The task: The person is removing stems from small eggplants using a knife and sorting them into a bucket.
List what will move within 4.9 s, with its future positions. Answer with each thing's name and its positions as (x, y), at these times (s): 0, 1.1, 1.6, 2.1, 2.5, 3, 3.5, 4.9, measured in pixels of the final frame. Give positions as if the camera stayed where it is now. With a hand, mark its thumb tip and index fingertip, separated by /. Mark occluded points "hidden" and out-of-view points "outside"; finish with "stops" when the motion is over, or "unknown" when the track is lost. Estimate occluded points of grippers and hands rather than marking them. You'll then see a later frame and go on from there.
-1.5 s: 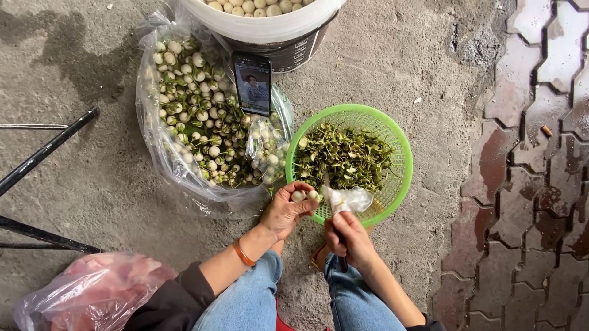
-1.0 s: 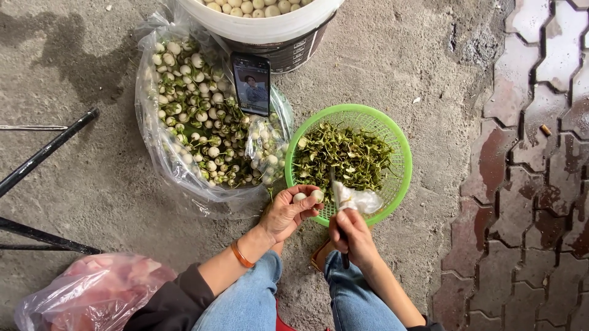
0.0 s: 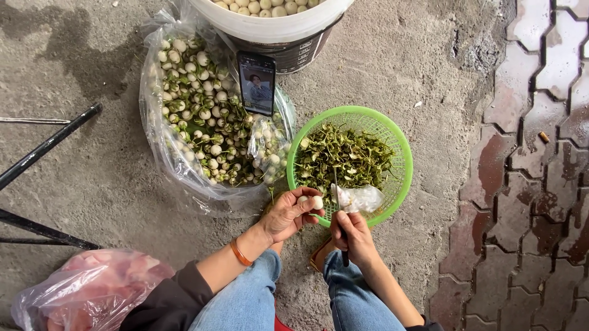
knife with dark handle: (341, 215) (337, 216) (331, 220) (323, 219) (327, 219) (333, 224) (333, 221) (335, 218)
handful of small white eggplants: hidden (213, 149) (244, 168) (300, 200) (305, 211) (308, 202) (306, 205) (222, 167)
left hand: (314, 200)/(321, 194) (220, 159)/(220, 150) (242, 156)/(240, 152) (319, 210)/(316, 195) (324, 222)/(323, 206) (330, 215)/(325, 195) (317, 204)/(316, 196) (225, 161)/(226, 155)
right hand: (342, 213)/(331, 226) (337, 207)/(340, 217) (332, 210)/(327, 229) (322, 223)/(322, 233) (327, 223)/(324, 216) (335, 219)/(327, 223) (335, 217)/(330, 231) (336, 213)/(330, 224)

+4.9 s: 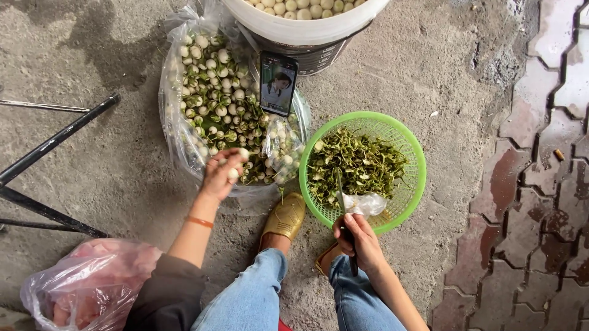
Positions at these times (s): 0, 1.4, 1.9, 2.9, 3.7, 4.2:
handful of small white eggplants: (236, 164) (325, 210) (296, 30) hidden hidden hidden
handful of small white eggplants: hidden hidden hidden (236, 137) (327, 205) (321, 211)
left hand: (239, 157)/(240, 152) (331, 199)/(338, 197) outside (245, 144)/(238, 133) (327, 209)/(330, 195) (328, 214)/(331, 206)
right hand: (346, 216)/(339, 227) (359, 212)/(348, 218) (353, 211)/(346, 194) (348, 211)/(345, 212) (330, 226)/(330, 230) (333, 220)/(334, 218)

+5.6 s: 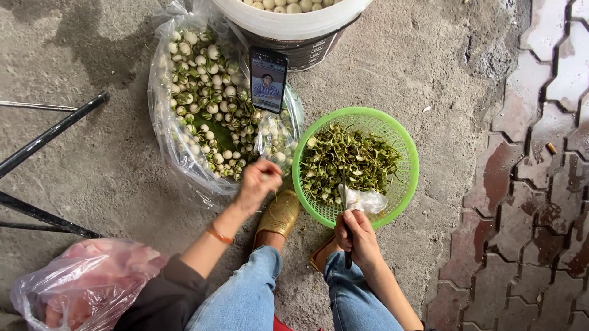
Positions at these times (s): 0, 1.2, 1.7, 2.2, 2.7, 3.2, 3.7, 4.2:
knife with dark handle: (345, 217) (324, 216) (328, 213) (333, 217) (346, 214) (344, 212) (342, 213) (329, 219)
handful of small white eggplants: (269, 174) (312, 200) (306, 207) (318, 201) (242, 159) (231, 158) (221, 156) (313, 203)
left hand: (282, 179)/(282, 171) (317, 206)/(319, 191) (321, 208)/(323, 202) (320, 198)/(324, 194) (253, 158)/(254, 158) (239, 167)/(234, 163) (233, 154)/(228, 148) (322, 206)/(321, 200)
right hand: (346, 212)/(346, 228) (322, 216)/(322, 237) (325, 214)/(327, 220) (333, 216)/(328, 221) (348, 199)/(351, 210) (346, 199)/(349, 212) (344, 200)/(347, 214) (326, 217)/(327, 239)

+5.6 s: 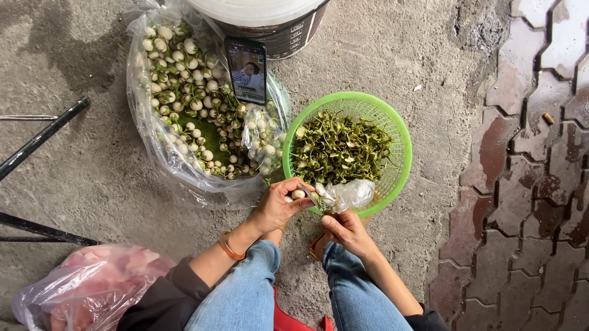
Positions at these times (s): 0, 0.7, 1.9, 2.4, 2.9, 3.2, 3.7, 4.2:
knife with dark handle: (322, 211) (339, 204) (323, 211) (318, 209) (327, 207) (338, 206) (335, 205) (329, 200)
handful of small white eggplants: (301, 194) (219, 164) (272, 185) (300, 208) (307, 207) (306, 202) (181, 136) (185, 127)
left hand: (317, 202)/(315, 192) (233, 151)/(229, 147) (279, 176)/(280, 167) (310, 199)/(312, 191) (321, 197)/(324, 192) (312, 192)/(318, 189) (196, 127)/(194, 123) (200, 119)/(194, 119)
right hand: (324, 217)/(316, 217) (341, 190)/(342, 204) (320, 211)/(321, 224) (318, 210)/(321, 217) (333, 208)/(327, 201) (340, 199)/(339, 206) (336, 193)/(339, 204) (329, 189)/(334, 200)

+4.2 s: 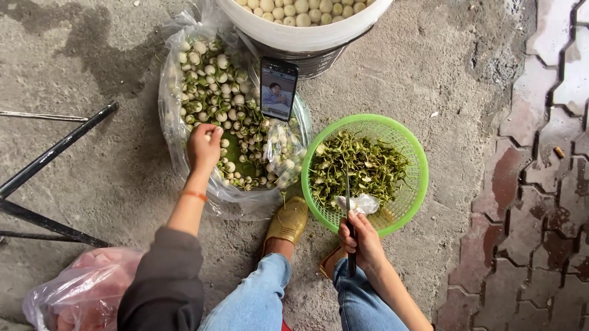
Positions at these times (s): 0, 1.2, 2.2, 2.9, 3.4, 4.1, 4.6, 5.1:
knife with dark handle: (349, 220) (337, 227) (343, 230) (345, 229) (354, 222) (350, 225) (342, 229) (338, 228)
handful of small white eggplants: (209, 137) (312, 225) (321, 216) (315, 227) hidden hidden hidden hidden
handful of small white eggplants: hidden hidden hidden hidden hidden hidden (315, 191) (331, 213)
left hand: (223, 131)/(218, 130) (333, 218)/(332, 211) (332, 204)/(332, 201) (335, 216)/(338, 213) (219, 56)/(202, 12) (229, 157)/(229, 139) (311, 198)/(318, 185) (333, 218)/(333, 206)
right hand: (350, 209)/(354, 220) (338, 230)/(334, 217) (343, 227)/(336, 243) (347, 227)/(337, 230) (356, 221)/(350, 239) (349, 219)/(346, 233) (338, 229)/(338, 246) (338, 231)/(340, 238)

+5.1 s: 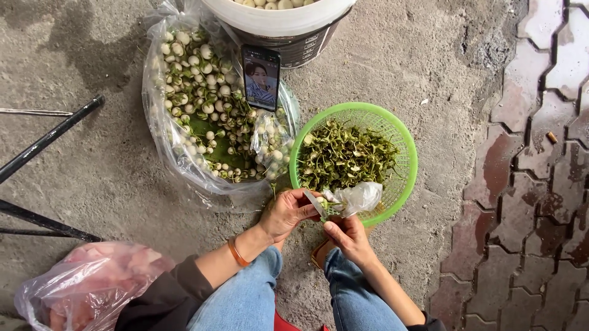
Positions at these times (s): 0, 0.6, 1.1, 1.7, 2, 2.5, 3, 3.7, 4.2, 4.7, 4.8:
knife with dark handle: (327, 218) (348, 209) (336, 217) (343, 216) (341, 215) (339, 219) (326, 214) (342, 220) (349, 210) stops
handful of small white eggplants: (320, 203) (326, 205) (316, 198) (212, 139) (219, 143) (246, 164) (314, 204) (324, 202) (262, 165) (214, 136) (223, 142)
left hand: (322, 208)/(322, 196) (325, 205)/(331, 199) (314, 199)/(321, 189) (217, 147)/(212, 141) (224, 148)/(218, 141) (246, 153)/(247, 147) (321, 207)/(324, 196) (326, 199)/(331, 195) (214, 134)/(218, 131) (223, 138)/(215, 131) (233, 145)/(225, 137)
right hand: (327, 221)/(329, 228) (352, 204)/(345, 202) (336, 210)/(334, 227) (341, 206)/(337, 223) (340, 205)/(336, 222) (336, 209)/(332, 228) (326, 214)/(327, 224) (341, 212)/(337, 213) (353, 197)/(356, 211) (349, 196)/(353, 210) (348, 197)/(352, 210)

